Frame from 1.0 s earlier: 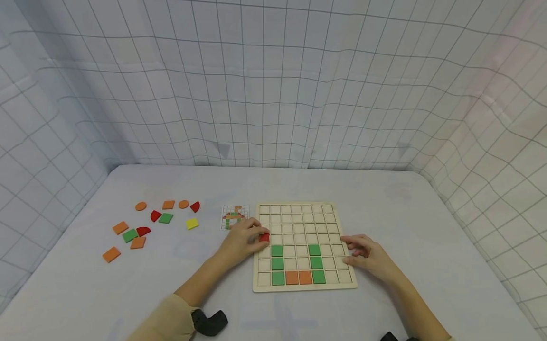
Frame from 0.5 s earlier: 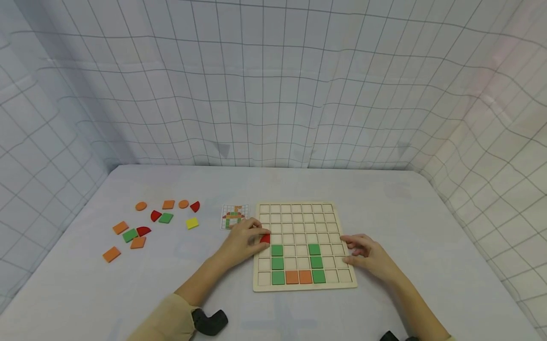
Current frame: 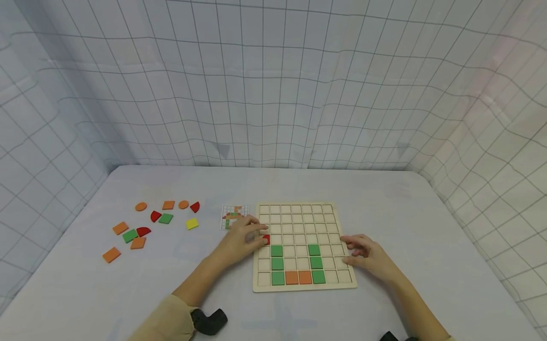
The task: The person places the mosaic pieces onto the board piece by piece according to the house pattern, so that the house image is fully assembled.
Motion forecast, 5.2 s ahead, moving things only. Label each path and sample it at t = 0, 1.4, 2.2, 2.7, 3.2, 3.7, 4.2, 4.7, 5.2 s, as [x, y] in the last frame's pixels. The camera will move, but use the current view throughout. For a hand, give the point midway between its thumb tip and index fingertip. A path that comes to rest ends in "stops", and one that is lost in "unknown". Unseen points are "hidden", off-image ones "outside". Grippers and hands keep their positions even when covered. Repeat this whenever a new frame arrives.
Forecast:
yellow square tile: [191, 224] [192, 223] [193, 221] [220, 221] [259, 232] [275, 238] stops
left hand: [259, 236] [185, 224] [185, 223] [212, 223] [251, 234] [267, 240] [269, 240] [268, 239] [267, 235]

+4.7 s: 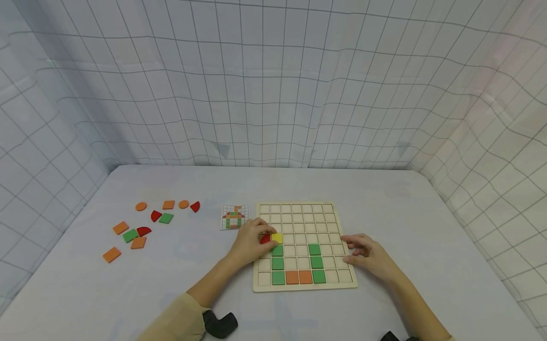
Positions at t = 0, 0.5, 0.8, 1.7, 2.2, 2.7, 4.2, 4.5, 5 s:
orange square tile: [138, 242] [138, 242] [138, 242] [138, 242] [138, 243] [137, 244] [185, 229] [227, 227] [274, 233]
left hand: [269, 239] [267, 235] [242, 226] [136, 240] [133, 241] [130, 244] [176, 232] [217, 228] [265, 234]

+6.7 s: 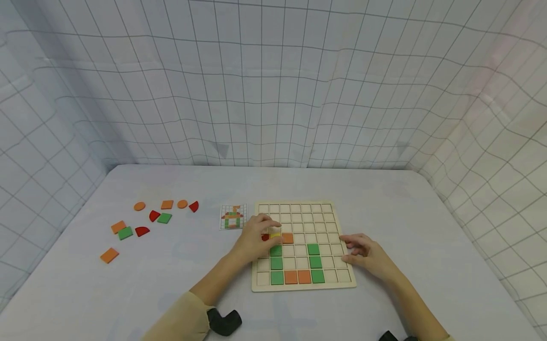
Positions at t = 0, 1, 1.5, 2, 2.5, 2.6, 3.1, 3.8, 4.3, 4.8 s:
orange square tile: [109, 255] [109, 255] [109, 255] [110, 255] [110, 254] [110, 254] [121, 242] [211, 221] [268, 228] [296, 236]
left hand: [273, 233] [143, 226] [104, 251] [96, 257] [98, 255] [98, 256] [112, 244] [201, 224] [258, 230] [288, 236]

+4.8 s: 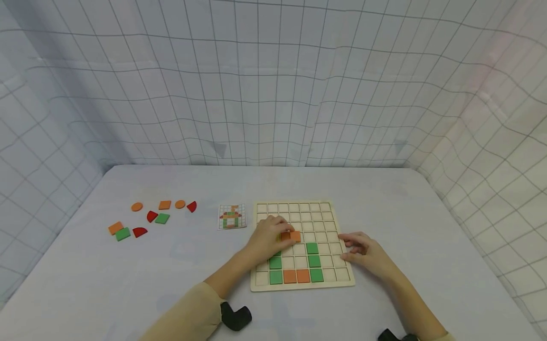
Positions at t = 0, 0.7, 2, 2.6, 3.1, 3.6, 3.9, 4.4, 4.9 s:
orange square tile: [165, 205] [165, 205] [165, 205] [165, 205] [165, 204] [164, 205] [163, 204] [168, 199] [214, 198]
left hand: [287, 236] [289, 238] [203, 202] [163, 196] [155, 202] [154, 203] [152, 204] [159, 200] [205, 200]

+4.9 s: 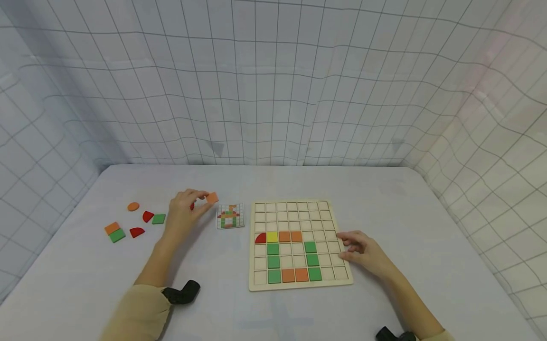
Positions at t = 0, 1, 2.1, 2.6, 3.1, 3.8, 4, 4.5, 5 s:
orange square tile: [212, 198] [296, 228] [308, 235] stops
left hand: [203, 200] [288, 229] [300, 236] [300, 235] [274, 214] [196, 200] [188, 201] [183, 206] [182, 208]

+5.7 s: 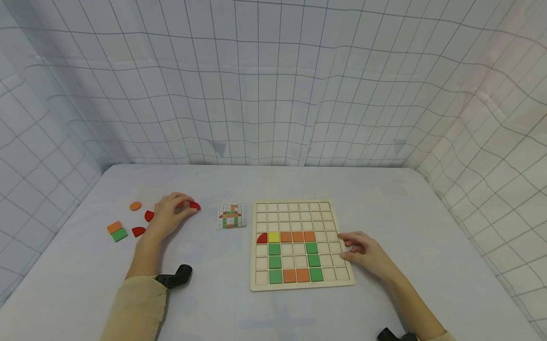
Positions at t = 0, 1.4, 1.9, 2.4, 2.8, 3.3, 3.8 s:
red quarter-circle tile: [195, 206] [301, 226] [318, 233] stops
left hand: [187, 206] [294, 228] [311, 234] stops

